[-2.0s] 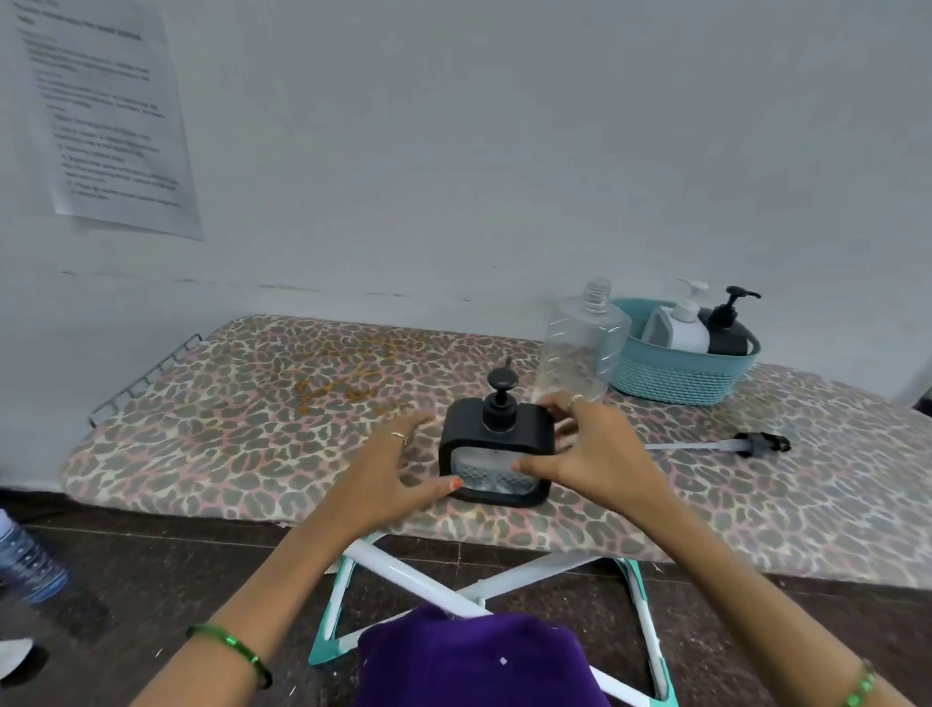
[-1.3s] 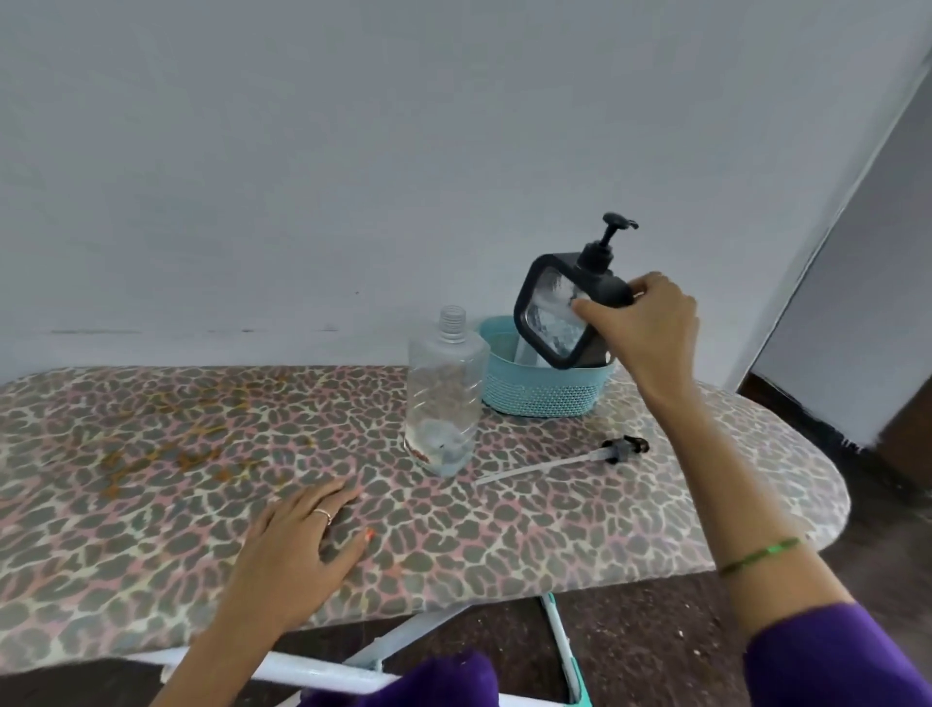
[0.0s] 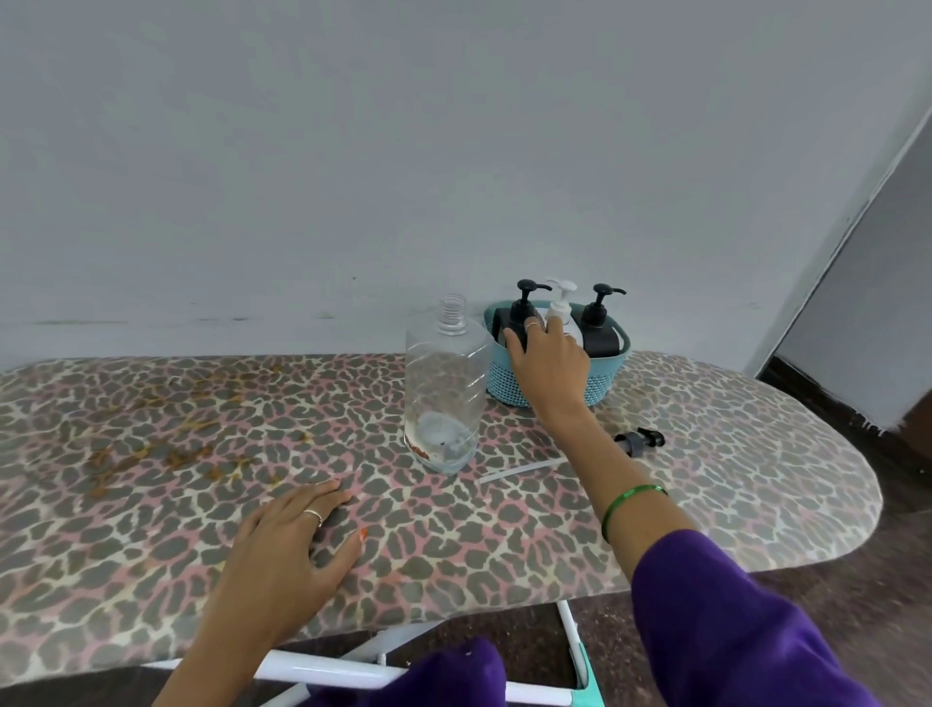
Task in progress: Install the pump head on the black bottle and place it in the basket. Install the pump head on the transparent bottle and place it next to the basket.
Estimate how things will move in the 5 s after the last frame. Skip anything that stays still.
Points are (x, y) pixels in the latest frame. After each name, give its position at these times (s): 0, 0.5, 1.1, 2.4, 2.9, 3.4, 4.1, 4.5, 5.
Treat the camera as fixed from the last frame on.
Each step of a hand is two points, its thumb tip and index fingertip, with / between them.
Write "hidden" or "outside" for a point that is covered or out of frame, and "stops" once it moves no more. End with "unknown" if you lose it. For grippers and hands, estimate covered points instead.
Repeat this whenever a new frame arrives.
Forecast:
transparent plastic bottle: (446, 388) (446, 388) (446, 388) (411, 428) (344, 461) stops
black pump head with long tube: (626, 445) (626, 445) (631, 456) (716, 367) (605, 93) (310, 128) (258, 364) (288, 372) (298, 365)
left hand: (363, 539)/(352, 494) (363, 536)/(346, 491) (366, 531)/(350, 489) (445, 446)/(374, 359) (379, 486)/(318, 385) (383, 489)/(317, 382) (387, 479)/(315, 395) (394, 481)/(338, 394) (388, 483)/(326, 397)
right hand: (511, 329)/(534, 327) (602, 364)/(611, 356) (623, 429)/(630, 457) (706, 315)/(754, 293) (845, 1)/outside (429, 105)/(498, 44) (322, 342)/(349, 265) (345, 349)/(379, 274) (324, 355)/(323, 331)

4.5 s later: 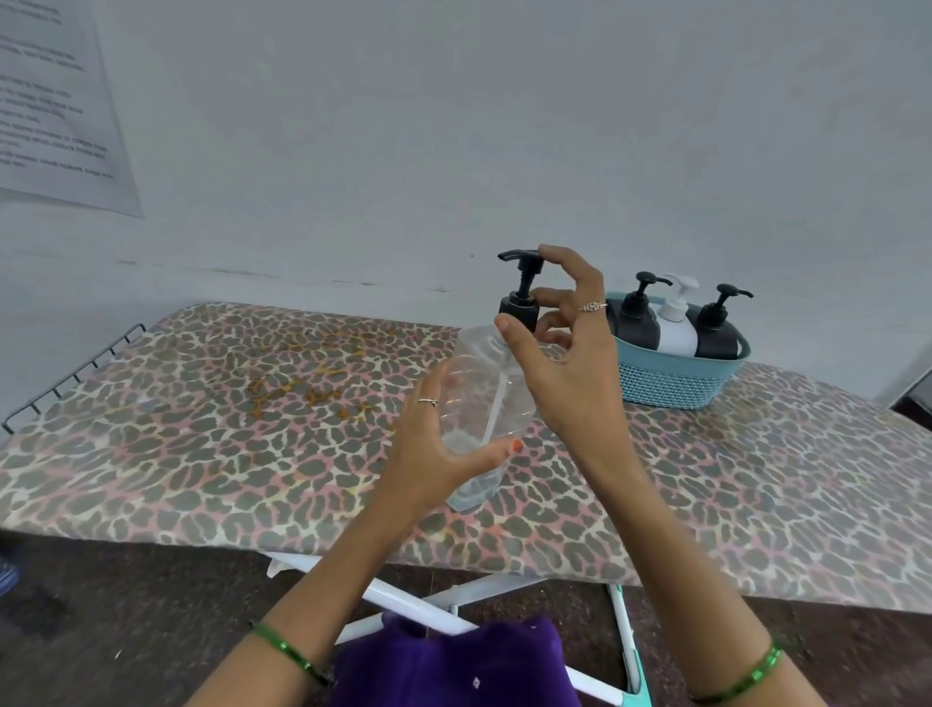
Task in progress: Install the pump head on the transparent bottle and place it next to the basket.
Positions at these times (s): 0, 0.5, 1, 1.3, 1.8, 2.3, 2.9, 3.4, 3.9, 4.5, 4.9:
black pump head with long tube: (518, 312) (504, 313) (510, 323) (490, 315) (498, 314) (489, 320) (493, 317) (488, 319) stops
left hand: (518, 441)/(478, 355) (512, 442)/(468, 356) (512, 450)/(464, 362) (506, 442)/(451, 357) (513, 446)/(455, 356) (507, 443)/(442, 360) (509, 459)/(434, 370) (502, 470)/(427, 385) stops
right hand: (500, 313)/(541, 248) (480, 316)/(478, 295) (471, 320)/(509, 313) (489, 311)/(499, 273) (472, 318)/(498, 287) (450, 326)/(478, 308) (463, 326)/(488, 294) (456, 330)/(497, 303) (469, 332)/(484, 298) (475, 340)/(482, 301) (482, 343)/(484, 286)

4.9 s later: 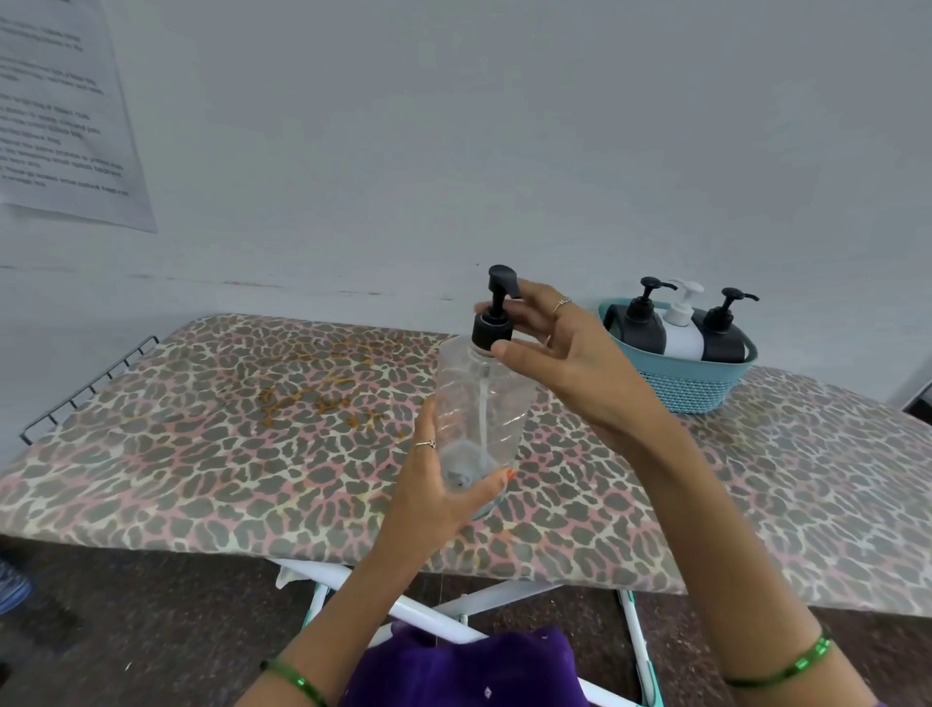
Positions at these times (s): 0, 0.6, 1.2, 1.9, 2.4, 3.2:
transparent plastic bottle: (481, 418) (480, 421) (479, 418) (492, 409) (788, 396) (796, 338)
black pump head with long tube: (492, 329) (490, 328) (489, 329) (509, 319) (897, 292) (828, 266)
left hand: (517, 473)/(438, 387) (516, 475)/(441, 385) (516, 470)/(438, 384) (511, 482)/(444, 395) (543, 490)/(515, 438) (507, 497)/(480, 472)
right hand: (489, 348)/(490, 292) (493, 349)/(471, 300) (475, 350)/(465, 305) (459, 422)/(511, 399) (764, 379)/(820, 374) (766, 325)/(826, 318)

